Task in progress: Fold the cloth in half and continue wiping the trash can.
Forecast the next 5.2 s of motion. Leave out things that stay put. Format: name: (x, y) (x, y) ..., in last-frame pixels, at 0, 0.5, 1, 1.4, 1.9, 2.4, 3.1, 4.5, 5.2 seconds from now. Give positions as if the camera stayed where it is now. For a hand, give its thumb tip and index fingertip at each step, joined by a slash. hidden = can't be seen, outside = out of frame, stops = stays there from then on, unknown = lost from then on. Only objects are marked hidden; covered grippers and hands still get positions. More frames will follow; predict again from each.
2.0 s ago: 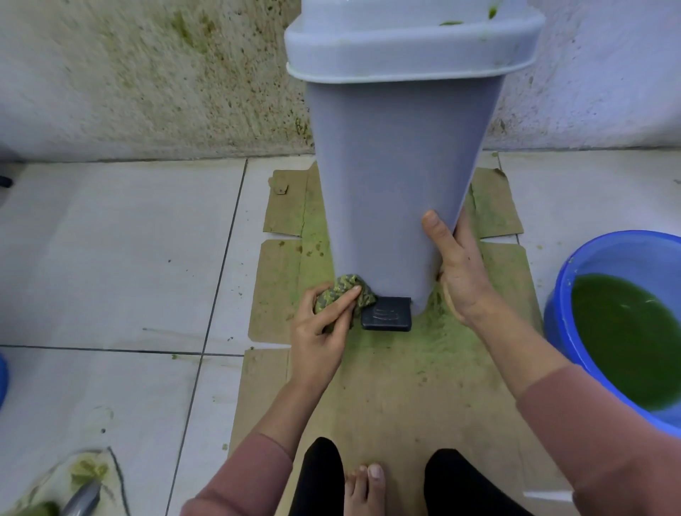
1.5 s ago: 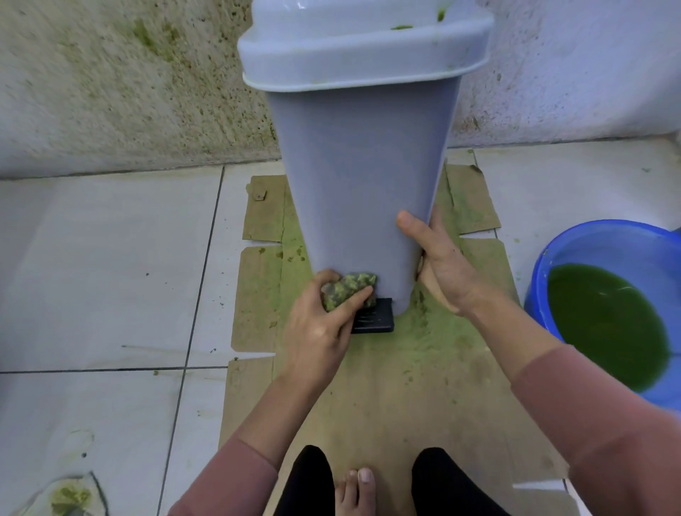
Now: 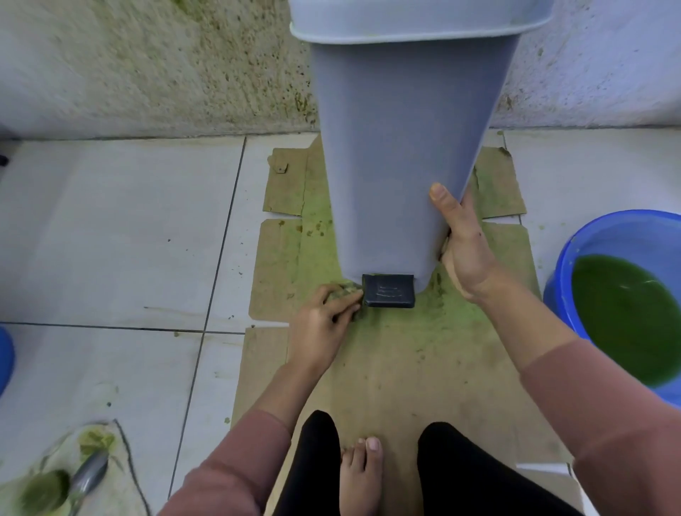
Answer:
grey pedal trash can with lid: (402, 128) (410, 96) (431, 61) (452, 96) (494, 96) (494, 114) (453, 76) (447, 96) (469, 120)
green striped cloth: (346, 297) (382, 168) (364, 105) outside outside outside outside (271, 141) (473, 28)
left hand: (355, 302)/(357, 285) (378, 169)/(389, 141) (364, 115)/(359, 63) outside outside outside (427, 3)/outside (268, 103)/(282, 73) (472, 57)/(497, 0)
right hand: (421, 187)/(431, 166) (428, 187)/(434, 163) (446, 77)/(486, 27) (450, 73)/(483, 22) (466, 64)/outside (465, 65)/outside (461, 76)/(490, 28) (492, 72)/(550, 27) (543, 135)/(571, 98)

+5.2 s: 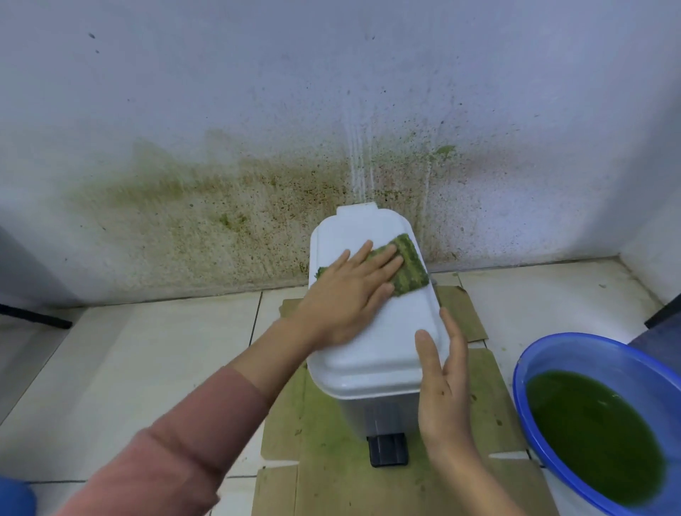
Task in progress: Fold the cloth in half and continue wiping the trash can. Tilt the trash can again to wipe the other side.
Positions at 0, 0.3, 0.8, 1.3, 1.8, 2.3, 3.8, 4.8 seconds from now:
grey pedal trash can with lid: (378, 335) (369, 317) (376, 310) (394, 345) (385, 343) (383, 360) (383, 360) (387, 344)
green striped cloth: (388, 268) (375, 203) (333, 209) (280, 284) (336, 255) (351, 296) (348, 302) (287, 302)
left hand: (389, 284)/(399, 253) (376, 211)/(379, 199) (331, 204)/(337, 215) (295, 295)/(285, 271) (331, 253)/(332, 245) (365, 325)/(364, 272) (307, 267)/(308, 263) (294, 286)/(264, 271)
right hand: (423, 329)/(440, 303) (414, 323)/(436, 300) (454, 293)/(448, 280) (468, 262)/(475, 256) (458, 288)/(479, 263) (398, 307)/(390, 277) (394, 266)/(390, 253) (356, 330)/(373, 288)

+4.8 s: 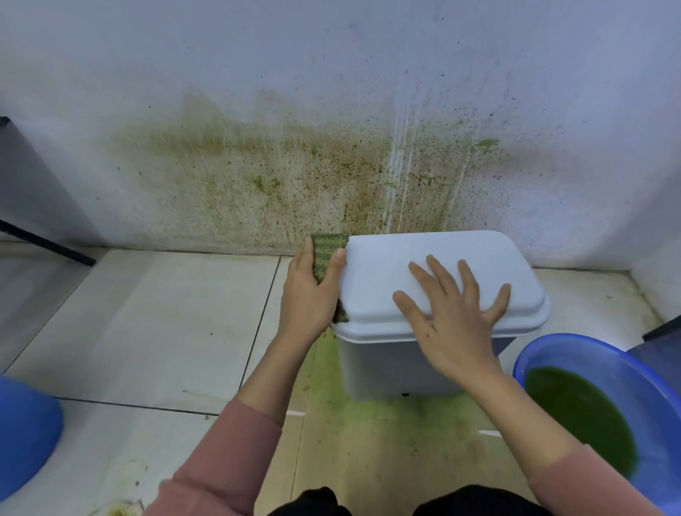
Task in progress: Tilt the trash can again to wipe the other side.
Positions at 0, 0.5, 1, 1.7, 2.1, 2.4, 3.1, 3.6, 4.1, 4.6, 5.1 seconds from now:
grey pedal trash can with lid: (426, 311) (432, 307) (454, 312) (460, 290) (472, 294) (472, 288) (467, 295) stops
green striped cloth: (330, 264) (337, 264) (434, 218) (419, 282) (470, 257) (436, 278) (420, 312) (396, 324) (397, 317) (383, 326) (384, 314)
left hand: (342, 249)/(310, 233) (346, 249)/(332, 234) (456, 199)/(457, 201) (426, 267)/(413, 249) (489, 245)/(482, 225) (446, 248)/(451, 261) (439, 291)/(423, 273) (401, 310)/(390, 298) (394, 301)/(389, 289) (382, 330)/(382, 321) (383, 311)/(383, 309)
right hand: (398, 295)/(411, 262) (369, 322)/(377, 264) (466, 243)/(466, 213) (516, 210)/(533, 184) (536, 217)/(555, 191) (540, 219)/(560, 190) (518, 212)/(541, 184) (513, 208)/(539, 181) (529, 207)/(560, 182) stops

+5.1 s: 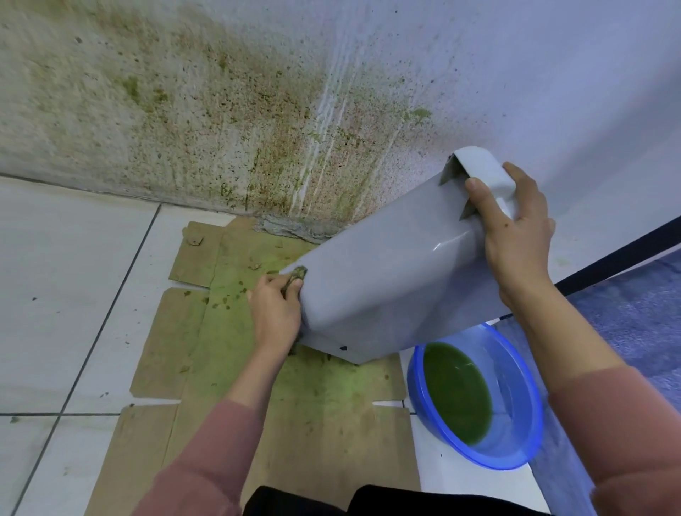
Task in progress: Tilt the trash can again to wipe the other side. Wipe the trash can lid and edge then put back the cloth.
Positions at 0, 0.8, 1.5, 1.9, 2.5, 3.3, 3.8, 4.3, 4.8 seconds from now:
grey pedal trash can with lid: (404, 268) (387, 271) (339, 293) (357, 293) (314, 273) (336, 269) stops
green striped cloth: (295, 285) (339, 255) (86, 311) (254, 237) (225, 284) (270, 310) (334, 189) (333, 243) (289, 314)
left hand: (295, 281)/(294, 279) (346, 227)/(338, 208) (22, 268)/(92, 254) (314, 232)/(306, 198) (287, 200)/(278, 222) (287, 243)/(282, 230) (350, 201)/(349, 182) (348, 265)/(352, 249) (301, 330)/(306, 320)
right hand: (479, 176)/(506, 160) (439, 185)/(445, 148) (328, 257)/(339, 227) (384, 271)/(429, 240) (363, 233)/(411, 211) (371, 243)/(392, 226) (388, 241)/(401, 227) (393, 241)/(401, 228) (395, 241)/(401, 229)

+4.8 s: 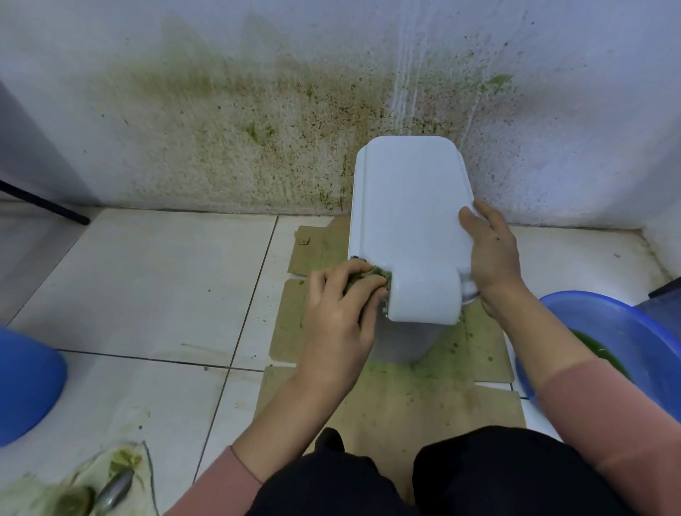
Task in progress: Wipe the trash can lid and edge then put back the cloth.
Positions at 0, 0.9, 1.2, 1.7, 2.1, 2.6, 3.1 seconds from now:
green striped cloth: (367, 277) (378, 285) (412, 180) (421, 154) (431, 204) (466, 235) outside
left hand: (377, 288)/(382, 281) (388, 295)/(400, 279) (443, 213)/(448, 171) (462, 169)/(470, 147) (436, 248)/(425, 216) (451, 241)/(446, 248) outside
right hand: (465, 210)/(475, 199) (466, 209)/(476, 196) (473, 207)/(476, 196) (495, 208)/(497, 195) (452, 234)/(455, 200) (517, 234)/(499, 247) outside

